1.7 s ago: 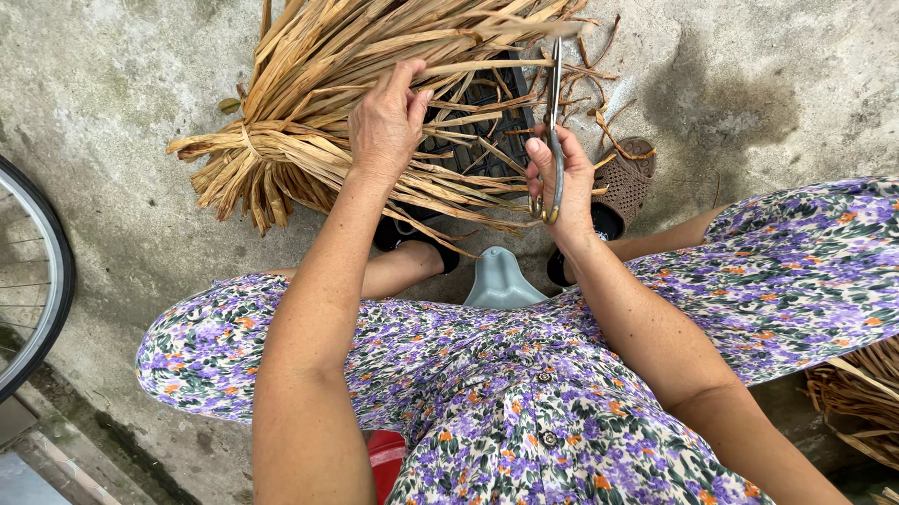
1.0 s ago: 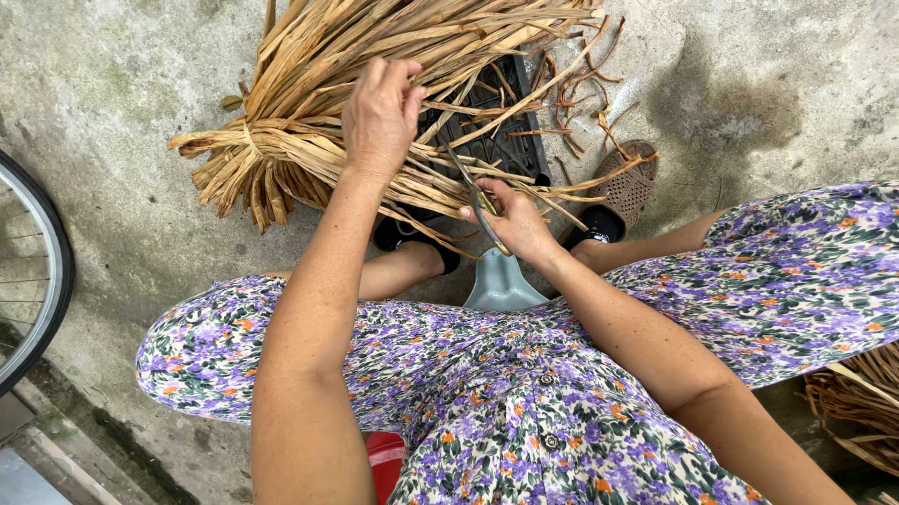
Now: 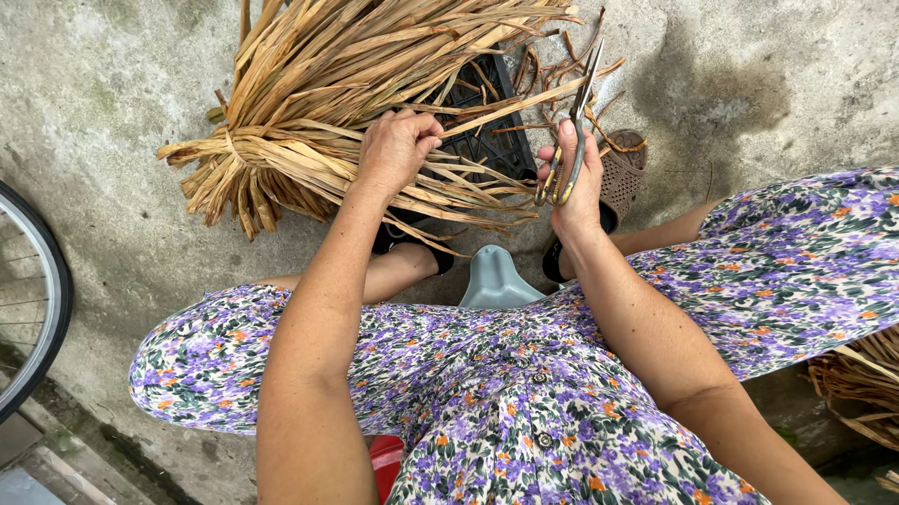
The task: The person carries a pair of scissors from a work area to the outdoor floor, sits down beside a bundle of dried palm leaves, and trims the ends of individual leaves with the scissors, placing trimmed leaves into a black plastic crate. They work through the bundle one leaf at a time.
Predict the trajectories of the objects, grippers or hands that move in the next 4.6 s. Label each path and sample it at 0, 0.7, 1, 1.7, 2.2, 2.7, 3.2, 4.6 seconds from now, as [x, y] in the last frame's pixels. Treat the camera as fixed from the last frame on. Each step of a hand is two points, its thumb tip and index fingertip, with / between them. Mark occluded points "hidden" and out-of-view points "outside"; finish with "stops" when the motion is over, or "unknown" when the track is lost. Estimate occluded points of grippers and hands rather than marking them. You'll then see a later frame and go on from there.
metal scissors: [575, 126] [540, 153] [512, 173] [530, 155] [487, 156] [477, 166] [483, 163] [537, 134]
left hand: [443, 143]/[438, 136] [445, 131]/[435, 115] [445, 110]/[430, 112] [458, 112]/[449, 106] [411, 53]/[407, 49] [431, 118]/[424, 114] [404, 48]/outside [411, 68]/[409, 66]
right hand: [567, 109]/[559, 117] [526, 151]/[521, 146] [492, 176]/[493, 169] [513, 157]/[511, 149] [468, 175]/[476, 140] [459, 182]/[465, 157] [466, 168]/[465, 156] [511, 165]/[533, 129]

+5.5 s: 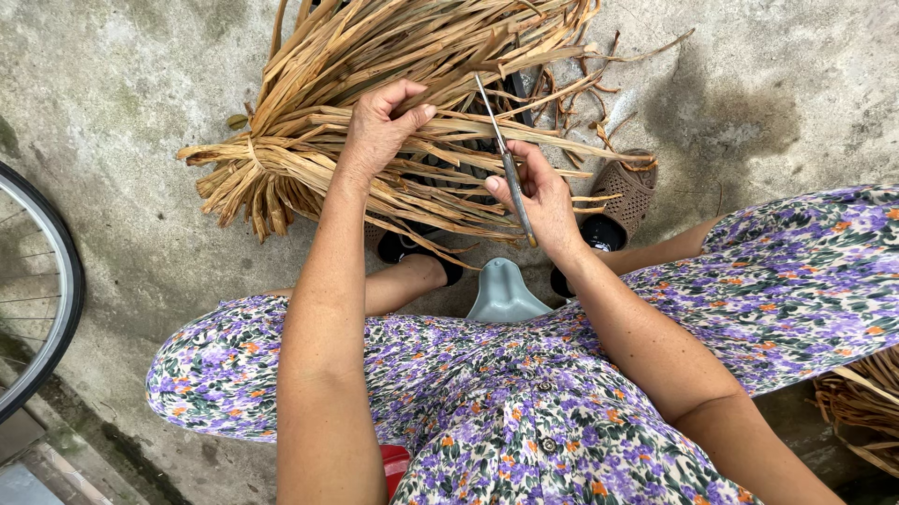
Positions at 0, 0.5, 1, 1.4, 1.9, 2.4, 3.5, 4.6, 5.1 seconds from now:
metal scissors: [504, 154] [508, 157] [512, 161] [511, 156] [575, 141] [564, 162] [601, 153] [535, 182] [581, 156]
left hand: [440, 107]/[439, 92] [440, 112]/[441, 87] [446, 112]/[445, 103] [449, 114]/[447, 110] [449, 118]/[446, 109] [436, 97]/[437, 85] [433, 91]/[433, 81] [442, 100]/[437, 98] [451, 126]/[440, 119]
right hand: [484, 179]/[503, 143] [486, 175]/[501, 140] [491, 180]/[505, 151] [488, 187]/[515, 141] [538, 163]/[558, 135] [537, 180]/[552, 155] [585, 156]/[589, 140] [528, 179]/[516, 188] [549, 159]/[554, 156]

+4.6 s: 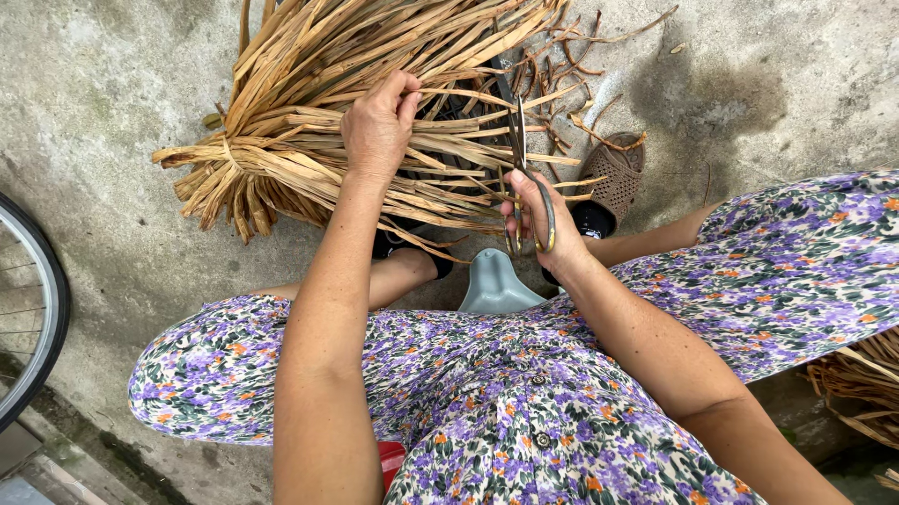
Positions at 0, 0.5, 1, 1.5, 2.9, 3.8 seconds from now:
metal scissors: [521, 171] [566, 143] [504, 166] [493, 150] [559, 129] [515, 157]
left hand: [422, 90]/[416, 89] [433, 117]/[421, 110] [428, 66]/[417, 58] [433, 97]/[426, 89] [446, 104]/[430, 81] [451, 107]/[442, 95]
right hand: [513, 169]/[502, 178] [533, 148]/[539, 144] [482, 176]/[490, 163] [466, 167]/[483, 136] [539, 121]/[538, 121] [489, 173]/[506, 142]

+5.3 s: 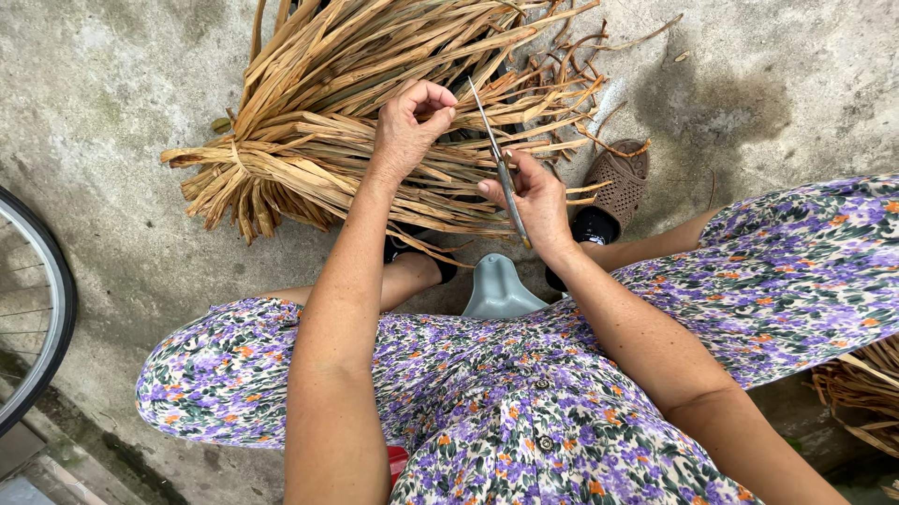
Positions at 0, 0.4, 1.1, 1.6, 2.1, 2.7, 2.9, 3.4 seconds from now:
metal scissors: [500, 161] [548, 151] [525, 149] [580, 139] [579, 147] [528, 161] [529, 161] [515, 168]
left hand: [459, 107]/[457, 99] [466, 107]/[458, 94] [466, 117]/[465, 101] [476, 154]/[468, 126] [461, 96]/[460, 94] [462, 99]/[459, 95] [466, 104]/[460, 90] [465, 95]/[455, 92]
right hand: [478, 179]/[495, 150] [515, 172]/[530, 150] [499, 163]/[510, 144] [557, 137]/[564, 127] [549, 156]/[559, 136] [505, 178]/[511, 161] [508, 178]/[515, 160] [488, 183]/[499, 158]

